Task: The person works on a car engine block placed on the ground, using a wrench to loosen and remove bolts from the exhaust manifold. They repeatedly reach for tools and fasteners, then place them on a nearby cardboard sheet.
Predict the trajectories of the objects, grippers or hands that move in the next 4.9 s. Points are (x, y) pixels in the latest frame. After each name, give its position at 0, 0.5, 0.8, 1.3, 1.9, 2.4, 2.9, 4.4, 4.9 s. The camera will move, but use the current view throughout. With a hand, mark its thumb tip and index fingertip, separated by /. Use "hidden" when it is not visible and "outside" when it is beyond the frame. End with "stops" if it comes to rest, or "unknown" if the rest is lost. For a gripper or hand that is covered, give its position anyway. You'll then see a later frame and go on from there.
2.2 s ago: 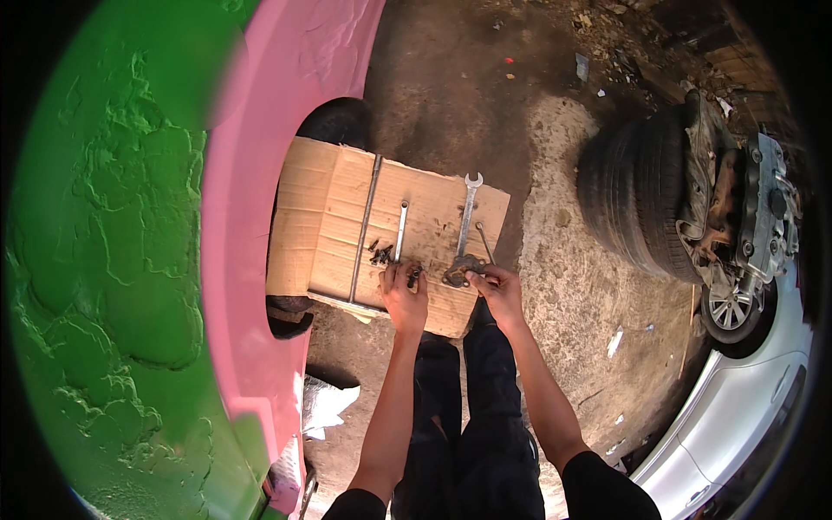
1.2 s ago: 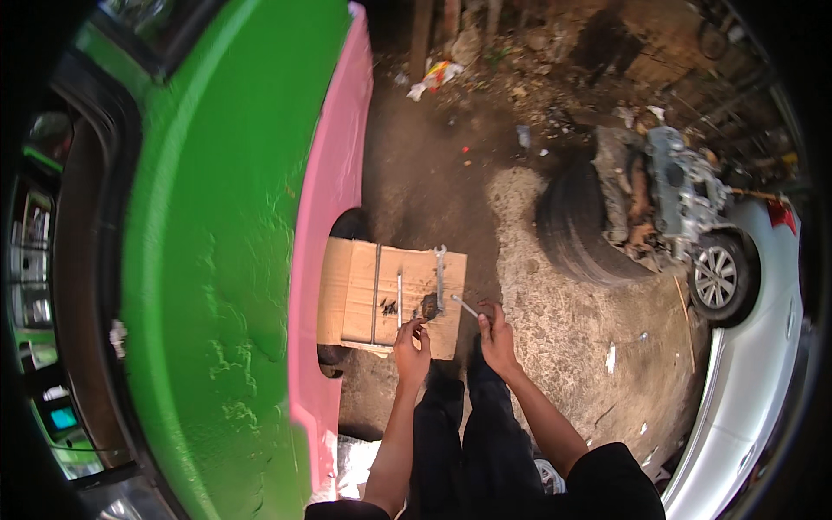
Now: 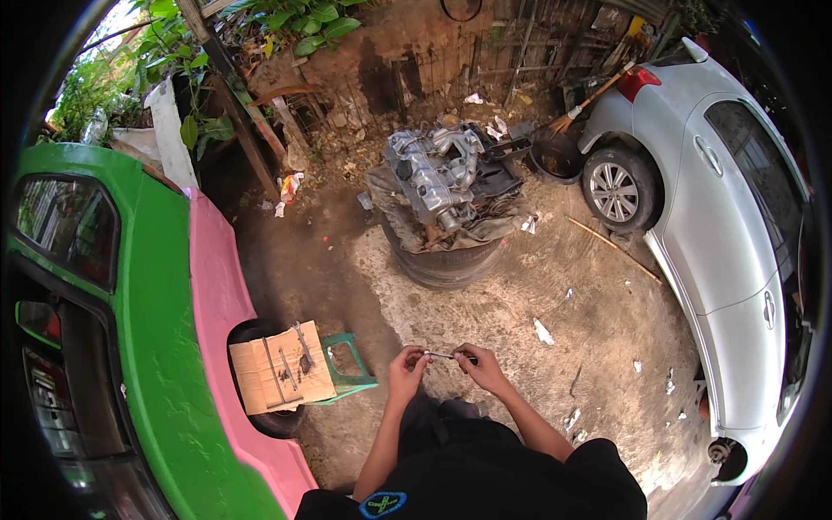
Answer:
small steel wrench: (445, 356) (467, 301) (463, 275) (508, 241) (562, 185) (551, 136) (535, 116) (451, 136) (449, 151)
left hand: (427, 356)/(425, 350) (457, 298)/(453, 294) (455, 270)/(451, 267) (502, 232)/(498, 230) (555, 175)/(552, 176) (542, 127)/(543, 130) (523, 102)/(523, 103) (469, 114)/(464, 117) (463, 127)/(459, 130)
right hand: (455, 355)/(454, 356) (475, 303)/(476, 305) (472, 272)/(471, 275) (517, 236)/(514, 243) (572, 179)/(569, 185) (559, 127)/(557, 133) (540, 106)/(541, 113) (452, 124)/(450, 131) (448, 138)/(447, 148)

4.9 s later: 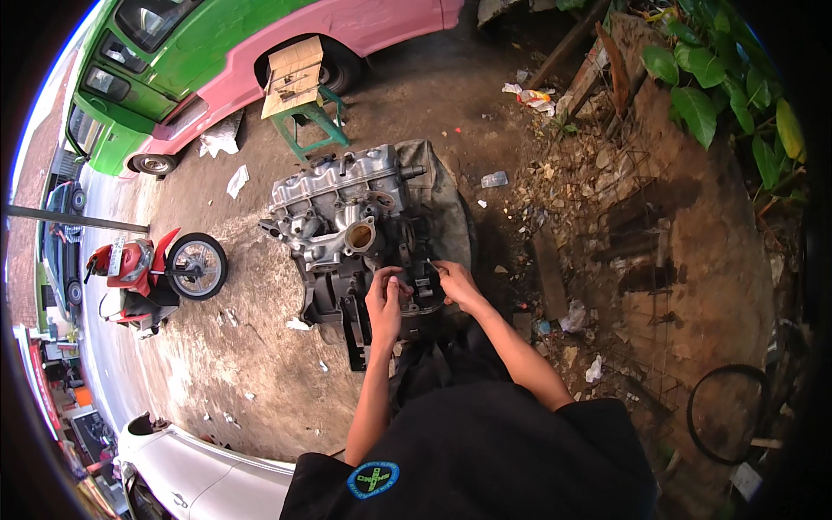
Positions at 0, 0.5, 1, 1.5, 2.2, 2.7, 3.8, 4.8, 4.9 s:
left hand: (394, 276)/(400, 270) (398, 271)/(405, 267) (397, 283)/(404, 280) (390, 279)/(398, 276) (391, 280)/(389, 265) (384, 260)/(380, 229) stops

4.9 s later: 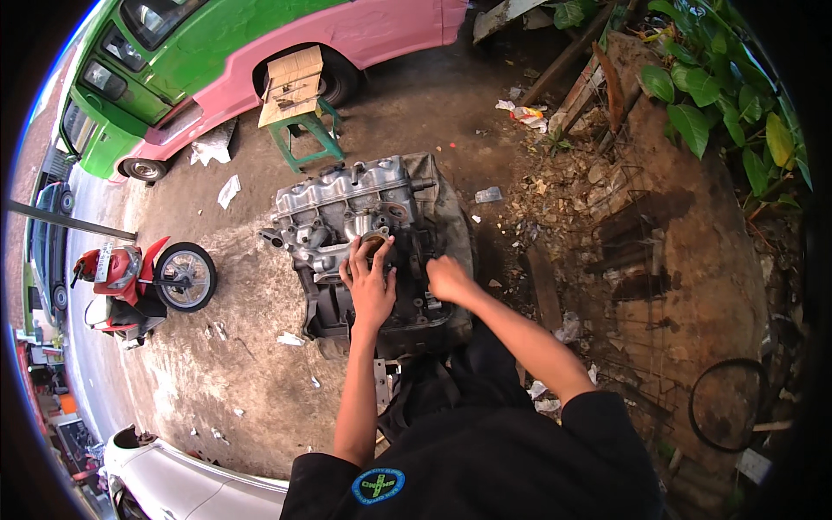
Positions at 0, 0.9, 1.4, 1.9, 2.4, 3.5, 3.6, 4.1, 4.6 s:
small steel wrench: hidden (446, 274) (438, 263) (435, 262) (445, 288) (447, 258) (445, 258) (440, 260) (437, 259)
right hand: (439, 281)/(438, 274) (449, 270)/(448, 272) (439, 261)/(442, 263) (432, 257)/(435, 261) (451, 300)/(442, 279) (447, 265)/(453, 262) (444, 262)/(456, 263) (440, 259)/(457, 256) (437, 256)/(445, 255)

